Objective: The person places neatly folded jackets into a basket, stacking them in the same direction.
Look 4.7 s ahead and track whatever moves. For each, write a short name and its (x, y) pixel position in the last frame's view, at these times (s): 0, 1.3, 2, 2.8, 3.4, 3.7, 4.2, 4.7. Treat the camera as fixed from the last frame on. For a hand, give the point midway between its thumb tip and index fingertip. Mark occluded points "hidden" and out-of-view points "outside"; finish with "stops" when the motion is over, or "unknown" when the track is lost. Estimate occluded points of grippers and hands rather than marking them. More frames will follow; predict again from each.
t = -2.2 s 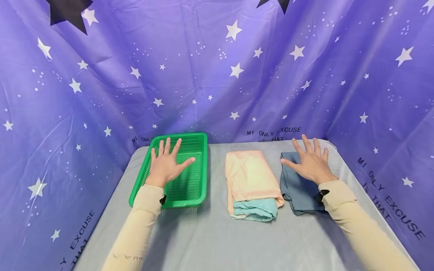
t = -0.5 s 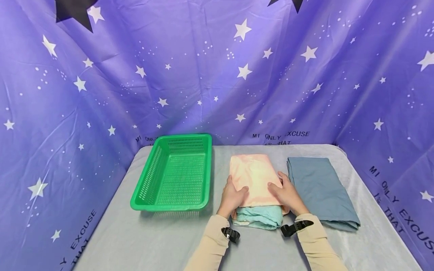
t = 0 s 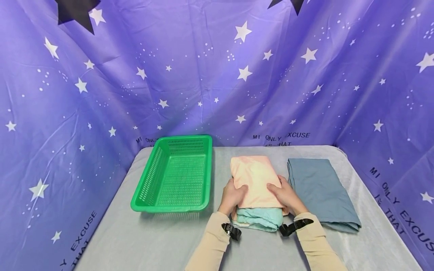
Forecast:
folded peach and mint jacket: (257, 190) (256, 190) (255, 188) (249, 182) (243, 177) (238, 174) (228, 169) (217, 167)
left hand: (245, 182) (250, 182) (247, 178) (241, 173) (234, 166) (229, 163) (219, 158) (207, 155)
right hand: (276, 180) (276, 180) (273, 176) (270, 171) (265, 163) (261, 161) (252, 157) (240, 156)

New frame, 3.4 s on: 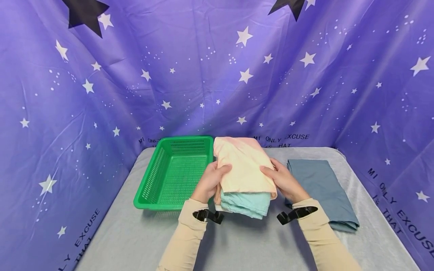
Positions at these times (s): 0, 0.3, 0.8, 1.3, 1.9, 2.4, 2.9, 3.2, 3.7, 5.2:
folded peach and mint jacket: (243, 175) (239, 172) (229, 168) (219, 165) (204, 164) (194, 164) (186, 164) (184, 166) (185, 168) (185, 174)
left hand: (235, 165) (230, 162) (220, 157) (209, 154) (194, 153) (184, 154) (177, 154) (175, 155) (177, 159) (179, 171)
right hand: (265, 162) (261, 161) (252, 156) (240, 155) (226, 154) (215, 154) (207, 154) (205, 156) (204, 158) (200, 166)

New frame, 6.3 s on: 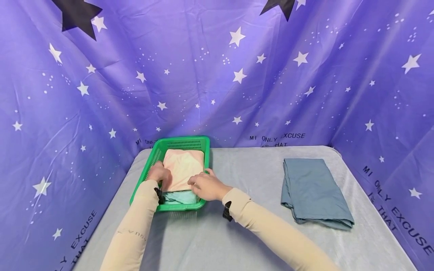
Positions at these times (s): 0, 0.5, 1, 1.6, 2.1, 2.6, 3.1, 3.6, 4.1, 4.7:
folded blue-gray jacket: (314, 190) (314, 190) (314, 190) (314, 190) (314, 190) (314, 190) (313, 190) (311, 191) (308, 191) (305, 191)
left hand: (167, 175) (178, 158) (237, 165) (277, 189) (289, 190) (293, 189) (294, 187) (294, 189) (293, 187) (289, 186)
right hand: (193, 187) (224, 174) (274, 176) (328, 187) (357, 200) (350, 199) (349, 195) (344, 193) (336, 192) (333, 191)

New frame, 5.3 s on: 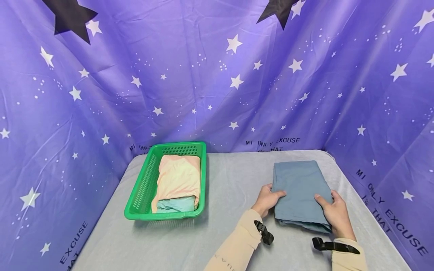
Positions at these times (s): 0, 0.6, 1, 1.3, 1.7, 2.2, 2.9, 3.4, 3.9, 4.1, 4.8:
folded blue-gray jacket: (301, 194) (291, 192) (286, 190) (281, 189) (272, 188) (265, 186) (254, 183) (246, 177) (235, 173) (230, 172) (211, 170)
left hand: (288, 189) (280, 187) (275, 184) (270, 182) (262, 180) (252, 178) (239, 174) (231, 170) (217, 164) (214, 163) (194, 161)
right hand: (323, 193) (314, 189) (309, 187) (303, 186) (295, 184) (286, 182) (276, 178) (268, 173) (258, 170) (254, 170) (236, 169)

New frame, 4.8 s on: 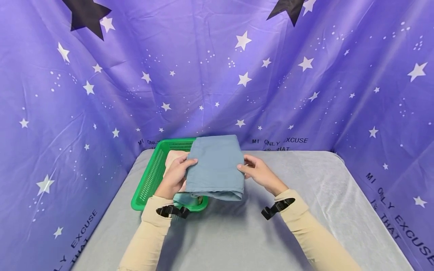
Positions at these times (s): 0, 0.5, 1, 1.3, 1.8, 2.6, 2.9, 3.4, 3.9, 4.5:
folded blue-gray jacket: (216, 166) (203, 166) (194, 164) (189, 165) (185, 166) (182, 170) (182, 172) stops
left hand: (200, 157) (188, 156) (181, 155) (176, 155) (170, 156) (171, 162) (169, 163) (167, 168) (175, 166) unknown
right hand: (241, 166) (227, 165) (218, 164) (212, 165) (210, 163) (207, 164) (207, 167) (199, 177) (196, 190) unknown

